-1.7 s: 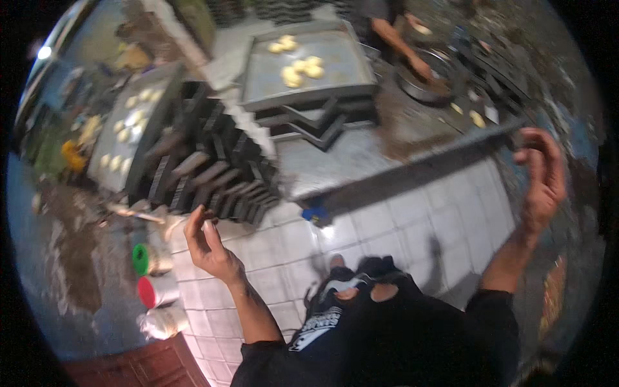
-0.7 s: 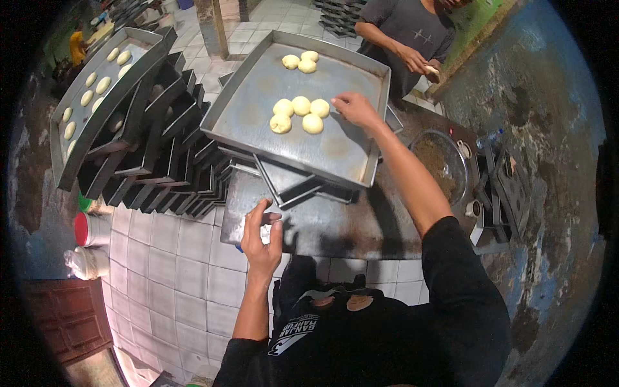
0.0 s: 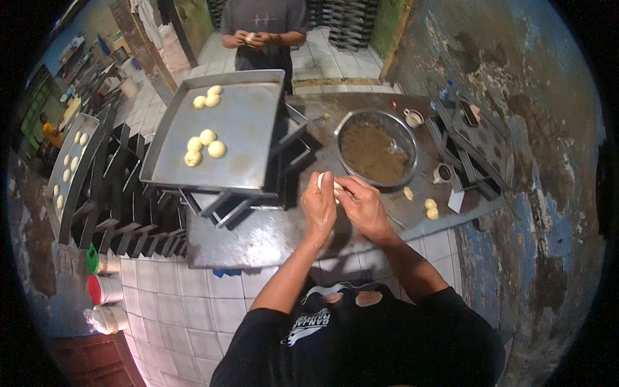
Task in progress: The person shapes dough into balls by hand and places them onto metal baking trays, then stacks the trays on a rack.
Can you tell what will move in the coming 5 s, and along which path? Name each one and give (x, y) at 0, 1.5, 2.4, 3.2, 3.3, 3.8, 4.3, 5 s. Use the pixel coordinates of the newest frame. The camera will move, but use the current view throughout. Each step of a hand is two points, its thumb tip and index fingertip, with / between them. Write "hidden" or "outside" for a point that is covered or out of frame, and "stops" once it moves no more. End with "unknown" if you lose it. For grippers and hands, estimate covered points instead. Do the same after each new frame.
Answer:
pale dough ball: (329, 186) (342, 169) (396, 178) (379, 258) (373, 250) (324, 217) (250, 125) (246, 127)
left hand: (323, 174)/(332, 182) (351, 169)/(342, 158) (411, 180)/(405, 173) (382, 247)/(377, 260) (362, 236)/(369, 238) (307, 205)/(315, 188) (181, 236)/(178, 228) (181, 242)/(177, 233)
right hand: (338, 193)/(339, 179) (362, 157)/(357, 156) (414, 183)/(413, 171) (411, 201)/(411, 194) (400, 202)/(401, 196) (317, 212)/(307, 209) (241, 126)/(250, 115) (219, 114)/(229, 113)

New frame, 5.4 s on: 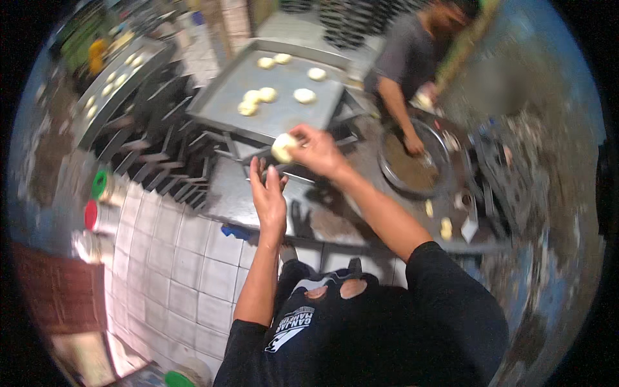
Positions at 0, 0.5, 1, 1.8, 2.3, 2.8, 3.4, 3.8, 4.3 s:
pale dough ball: (284, 148) (404, 218) (383, 178) (403, 158) (462, 224) (471, 274) (480, 253) (406, 194) (287, 118)
left hand: (269, 170)/(265, 160) (399, 195)/(398, 204) (390, 189)/(385, 173) (407, 168)/(399, 155) (456, 237)/(457, 219) (469, 280)/(474, 269) (466, 247)/(469, 248) (384, 223)/(395, 223) (252, 161)/(248, 147)
right hand: (290, 148)/(292, 134) (406, 218)/(403, 208) (400, 165)/(399, 160) (407, 168)/(410, 157) (455, 241)/(465, 226) (472, 274)/(482, 262) (472, 254)/(477, 250) (377, 245)/(383, 239) (288, 110)/(286, 117)

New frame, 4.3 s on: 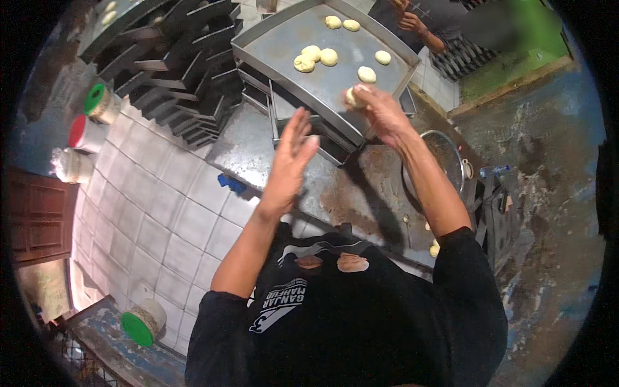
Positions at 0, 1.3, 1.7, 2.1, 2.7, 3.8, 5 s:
pale dough ball: (304, 64) (273, 183) (229, 369) outside hidden (410, 172) (426, 205)
left hand: (314, 136)/(304, 113) (259, 194)/(260, 177) (215, 377)/(223, 361) outside (241, 336)/(233, 321) (417, 183)/(413, 167) (436, 207)/(429, 203)
right hand: (358, 89)/(349, 94) (275, 203)/(269, 191) (240, 370)/(228, 364) outside (267, 349)/(258, 346) (415, 164)/(413, 157) (443, 211)/(454, 201)

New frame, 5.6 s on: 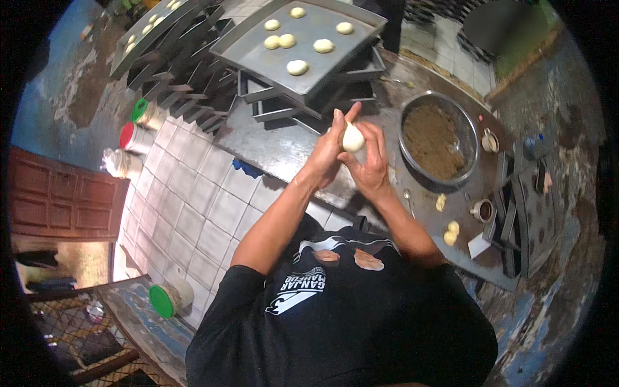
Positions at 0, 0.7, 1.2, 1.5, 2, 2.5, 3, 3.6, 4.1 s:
pale dough ball: (352, 138) (245, 43) stops
pale dough ball: (286, 41) (286, 41) (286, 41) (299, 92) (378, 193) (394, 155) (398, 141) (445, 246) (425, 332)
left hand: (337, 111)/(358, 112) (197, 105)/(196, 99) (206, 82)/(207, 72) (270, 82)/(278, 77) (386, 165)/(385, 174) (399, 168)/(402, 145) (409, 148)/(407, 135) (442, 264)/(458, 245) (432, 348)/(430, 344)
right hand: (345, 144)/(362, 120) (248, 53)/(252, 45) (291, 38)/(299, 29) (295, 87)/(303, 75) (385, 196)/(393, 184) (436, 147)/(437, 142) (418, 150)/(418, 148) (453, 256)/(466, 253) (425, 347)/(436, 353)

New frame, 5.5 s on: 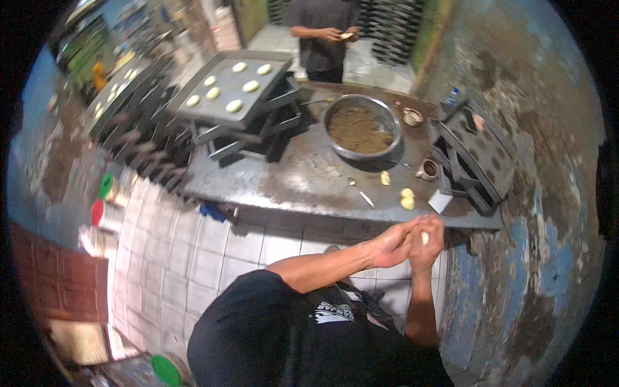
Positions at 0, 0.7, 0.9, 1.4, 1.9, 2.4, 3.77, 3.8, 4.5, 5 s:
pale dough ball: (425, 237) (234, 57) (237, 83) (233, 84) stops
pale dough ball: (213, 93) (213, 93) (213, 93) (213, 93) (282, 149) (319, 178) (354, 145) (352, 147) (273, 153) (196, 125)
left hand: (417, 216)/(432, 222) (157, 193)/(164, 192) (151, 211)/(158, 212) (158, 159)/(162, 156) (268, 125)/(277, 138) (326, 190)/(327, 178) (365, 156)/(355, 136) (366, 155)/(357, 138) (289, 158)/(279, 140) (182, 123)/(187, 117)
right hand: (409, 226)/(413, 228) (228, 63)/(235, 55) (236, 89)/(241, 80) (221, 80)/(224, 79) (277, 144)/(281, 139) (323, 176)/(323, 173) (363, 138)/(368, 132) (361, 142)/(367, 132) (286, 152)/(286, 133) (192, 118)/(195, 124)

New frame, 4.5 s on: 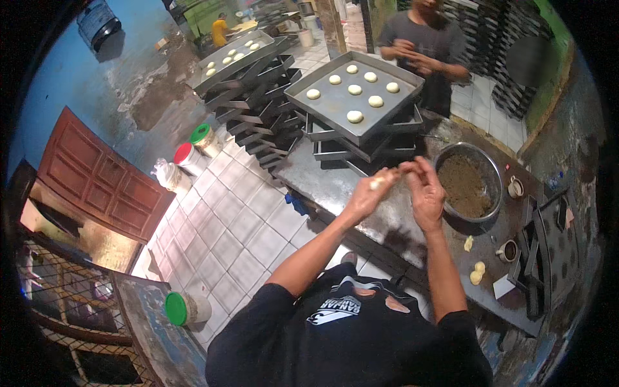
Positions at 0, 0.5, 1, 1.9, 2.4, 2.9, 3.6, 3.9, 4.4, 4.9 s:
metal baking tray: (354, 93) (354, 93) (354, 93) (352, 94) (350, 94) (339, 99) (222, 45) (226, 49) stops
pale dough ball: (377, 183) (309, 125) (317, 115) (328, 100) (328, 100) (328, 100) (328, 100) (328, 100) hidden hidden
pale dough ball: hidden hidden hidden hidden hidden hidden (361, 117) (361, 117) (365, 121) (382, 207)
left hand: (391, 195)/(387, 171) (294, 119)/(301, 113) (264, 148)/(262, 143) (361, 135)/(363, 143) (348, 134)/(349, 138) (294, 158)/(299, 155) (226, 65)/(226, 64) (220, 64)/(225, 66) (285, 118)/(288, 116) (385, 187)/(387, 198)
right hand: (391, 192)/(398, 172) (306, 116)/(307, 123) (332, 116)/(336, 106) (380, 188)/(380, 182) (413, 172)/(410, 164) (411, 169)/(406, 161) (327, 128)/(326, 122) (322, 134)/(322, 135) (362, 119)/(365, 121) (382, 207)/(389, 201)

